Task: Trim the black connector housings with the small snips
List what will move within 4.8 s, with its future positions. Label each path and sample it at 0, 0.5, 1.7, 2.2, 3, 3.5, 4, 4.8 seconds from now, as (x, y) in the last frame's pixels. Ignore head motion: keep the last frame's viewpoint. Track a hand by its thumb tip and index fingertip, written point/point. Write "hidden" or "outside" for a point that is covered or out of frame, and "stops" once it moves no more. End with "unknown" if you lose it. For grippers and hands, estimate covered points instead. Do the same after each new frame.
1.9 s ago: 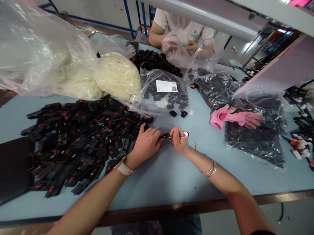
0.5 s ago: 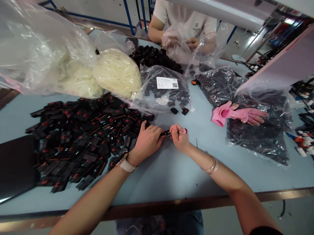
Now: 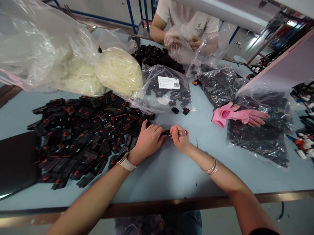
small metal snips: (180, 133) (182, 132) (185, 126) (193, 118) (184, 118) (189, 123) (197, 111) (201, 113)
black connector housing: (166, 133) (166, 133) (134, 116) hidden hidden hidden hidden hidden
black connector housing: (186, 111) (186, 111) (186, 111) (185, 111) (183, 111) (178, 139) stops
left hand: (165, 135)/(162, 136) (165, 135)/(162, 136) (138, 117)/(138, 117) (161, 131)/(163, 124) (153, 129)/(160, 124) (162, 135)/(171, 132) (162, 131)/(167, 127) (163, 139)/(175, 134)
right hand: (173, 127)/(171, 134) (177, 124)/(173, 132) (181, 118)/(179, 127) (191, 114)/(185, 117) (188, 121)/(181, 116) (187, 121)/(181, 119) (196, 112)/(196, 106) (200, 113)/(199, 115)

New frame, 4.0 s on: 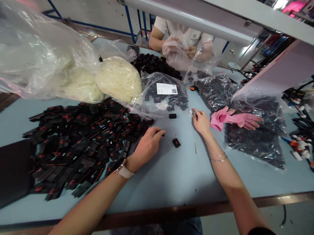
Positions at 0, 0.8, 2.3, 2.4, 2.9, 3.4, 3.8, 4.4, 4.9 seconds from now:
small metal snips: (195, 116) (199, 117) (173, 134) (172, 136) (172, 136) (171, 135) (171, 135) (166, 141) (174, 133)
left hand: (161, 136)/(165, 132) (162, 144)/(174, 139) (162, 139)/(165, 137) (162, 140)/(165, 137) (162, 139)/(165, 137) (161, 139)/(164, 137) (161, 139)/(165, 138) (159, 139)/(163, 137) (161, 138)/(164, 135)
right hand: (194, 116)/(194, 111) (198, 117)/(197, 119) (171, 138)/(167, 137) (171, 138)/(166, 137) (170, 137)/(166, 136) (169, 139)/(165, 132) (170, 139)/(166, 130) (167, 139)/(161, 134) (168, 133)/(164, 128)

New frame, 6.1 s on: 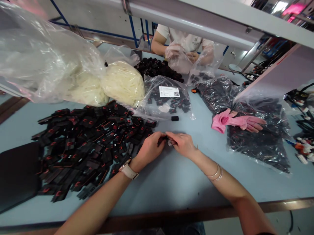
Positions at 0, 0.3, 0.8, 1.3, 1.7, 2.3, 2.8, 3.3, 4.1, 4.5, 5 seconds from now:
small metal snips: (171, 142) (173, 139) (169, 145) (172, 141) (172, 142) (182, 137) (182, 139) (181, 139) (185, 138) (183, 138) (180, 136)
right hand: (172, 140)/(165, 133) (173, 139)/(166, 132) (170, 142)/(163, 135) (171, 140)/(165, 135) (171, 140)/(166, 137) (186, 130)/(175, 136) (178, 133)/(174, 138) (177, 133)/(173, 139) (180, 132)/(176, 138) (179, 132)/(175, 138) (174, 131)/(173, 138)

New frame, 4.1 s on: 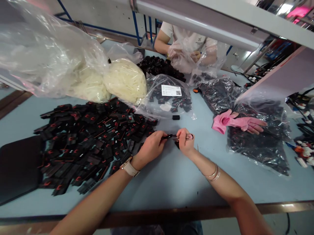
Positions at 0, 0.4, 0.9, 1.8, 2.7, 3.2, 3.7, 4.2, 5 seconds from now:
small metal snips: (185, 137) (184, 137) (181, 135) (180, 137) (185, 133) (189, 129) (188, 129) (195, 123) (203, 116)
black connector housing: (169, 136) (168, 137) (167, 137) (166, 137) (166, 137) (119, 115) hidden hidden hidden
black connector housing: (177, 144) (177, 144) (177, 144) (177, 144) (177, 144) (177, 144) (177, 143) (171, 146) (166, 141)
left hand: (164, 139)/(166, 139) (165, 139)/(166, 138) (164, 139)/(166, 139) (163, 140)/(165, 139) (164, 140)/(166, 139) (123, 117)/(124, 114) (174, 154)/(179, 145) (171, 148)/(174, 145) (168, 144)/(167, 142)
right hand: (181, 131)/(177, 137) (180, 131)/(175, 137) (175, 130)/(173, 137) (176, 131)/(173, 138) (185, 126)/(179, 134) (188, 121)/(185, 129) (188, 121)/(184, 129) unknown

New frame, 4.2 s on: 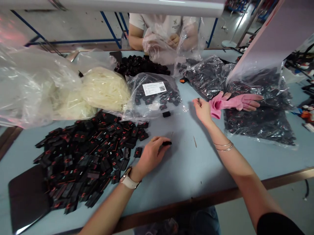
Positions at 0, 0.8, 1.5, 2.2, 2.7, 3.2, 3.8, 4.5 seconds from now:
small metal snips: (186, 115) (194, 105) (170, 134) (169, 133) (167, 132) (168, 135) (172, 129) (173, 127)
black connector housing: (166, 144) (162, 139) (160, 140) (158, 140) (159, 140) (159, 141) (161, 139) (162, 139)
left hand: (167, 145)/(169, 142) (164, 142)/(163, 140) stops

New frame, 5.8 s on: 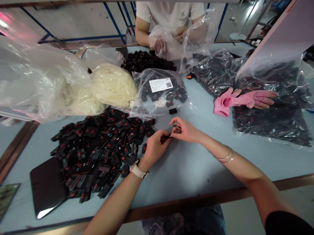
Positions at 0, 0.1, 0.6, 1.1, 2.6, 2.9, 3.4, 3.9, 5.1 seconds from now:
small metal snips: (176, 127) (176, 127) (175, 127) (187, 122) (180, 131) (178, 133) (183, 132) stops
right hand: (172, 136)/(171, 126) (172, 137)/(171, 126) (172, 135)/(172, 127) (181, 114)/(176, 125) (174, 128)/(172, 135) (171, 130)/(171, 136) (179, 127)/(175, 135) (178, 128)/(175, 135) (176, 128)/(175, 135)

